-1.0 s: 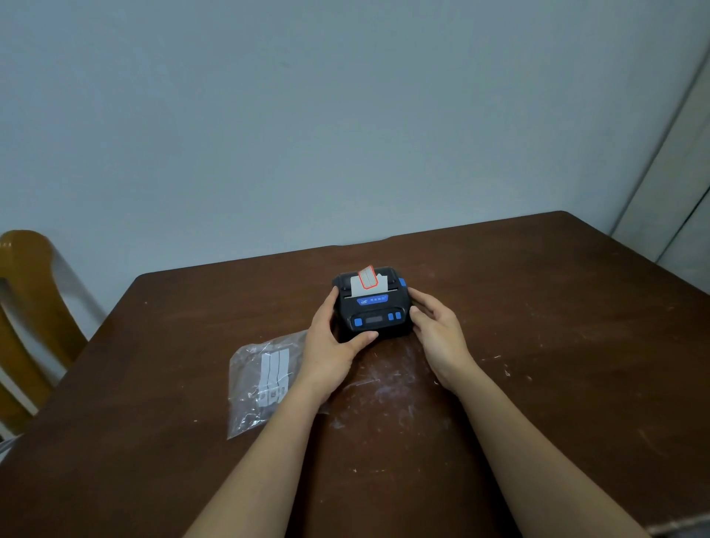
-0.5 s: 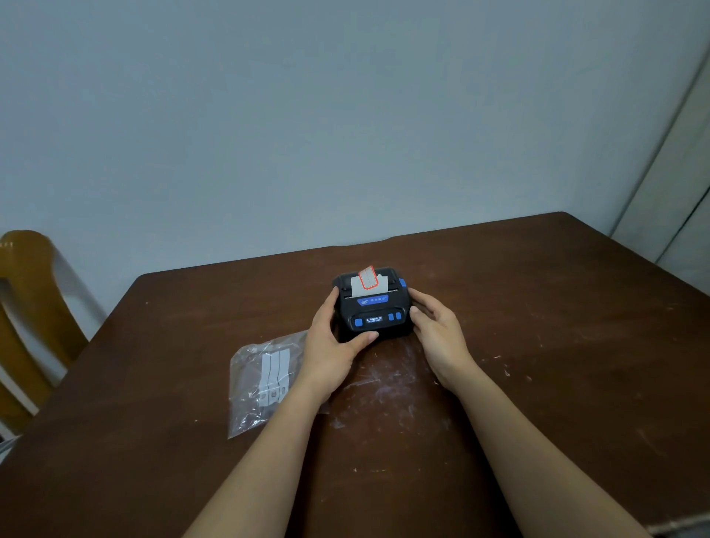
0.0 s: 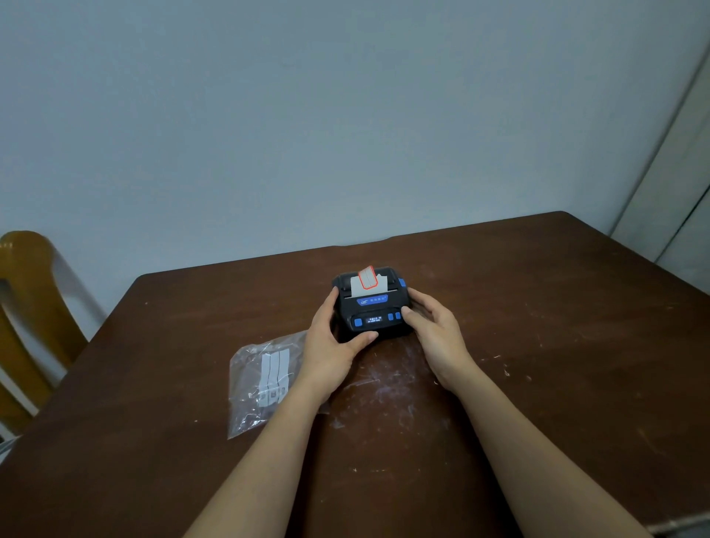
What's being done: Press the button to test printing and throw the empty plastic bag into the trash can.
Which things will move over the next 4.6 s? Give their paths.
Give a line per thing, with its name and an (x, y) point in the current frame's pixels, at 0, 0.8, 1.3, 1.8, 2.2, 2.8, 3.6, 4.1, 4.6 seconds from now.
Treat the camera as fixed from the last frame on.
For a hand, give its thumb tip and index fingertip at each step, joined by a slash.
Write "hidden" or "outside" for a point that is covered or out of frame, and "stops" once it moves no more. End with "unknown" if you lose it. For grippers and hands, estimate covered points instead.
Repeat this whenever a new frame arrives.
left hand: (376, 336)/(339, 287) (376, 337)/(340, 287) (379, 335)/(342, 285) (374, 328)/(341, 287) (348, 325)/(338, 297) (369, 347)/(382, 328) (290, 358)/(292, 356) (301, 355)/(297, 358) (297, 358)/(301, 372)
right hand: (403, 311)/(407, 288) (398, 316)/(405, 288) (424, 309)/(417, 293) (421, 325)/(412, 299) (427, 330)/(420, 304) (433, 337)/(420, 322) (431, 340)/(411, 335) (428, 342)/(407, 338) (413, 365)/(392, 364)

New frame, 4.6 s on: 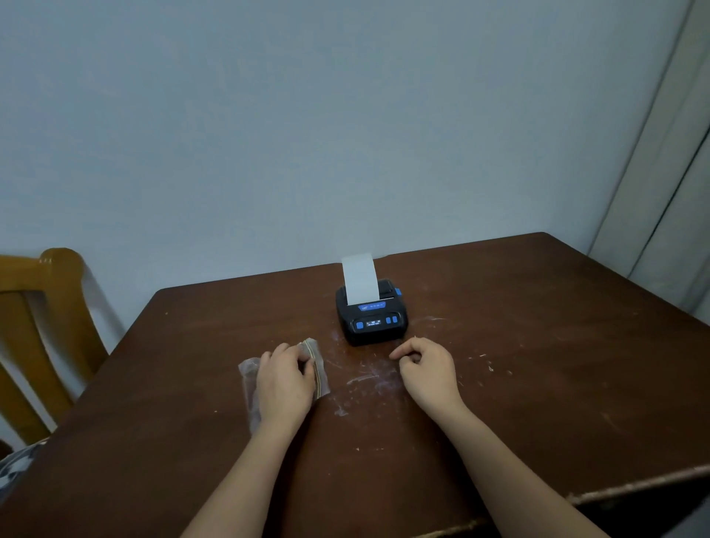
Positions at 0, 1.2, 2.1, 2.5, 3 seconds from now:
clear plastic bag with white label: (284, 385) (363, 356) (645, 405) outside outside
left hand: (306, 358)/(309, 370) (348, 320)/(354, 321) (613, 348)/(586, 354) (700, 462)/(701, 450) outside
right hand: (408, 362)/(389, 360) (412, 353)/(401, 341) (643, 416)/(616, 391) outside outside

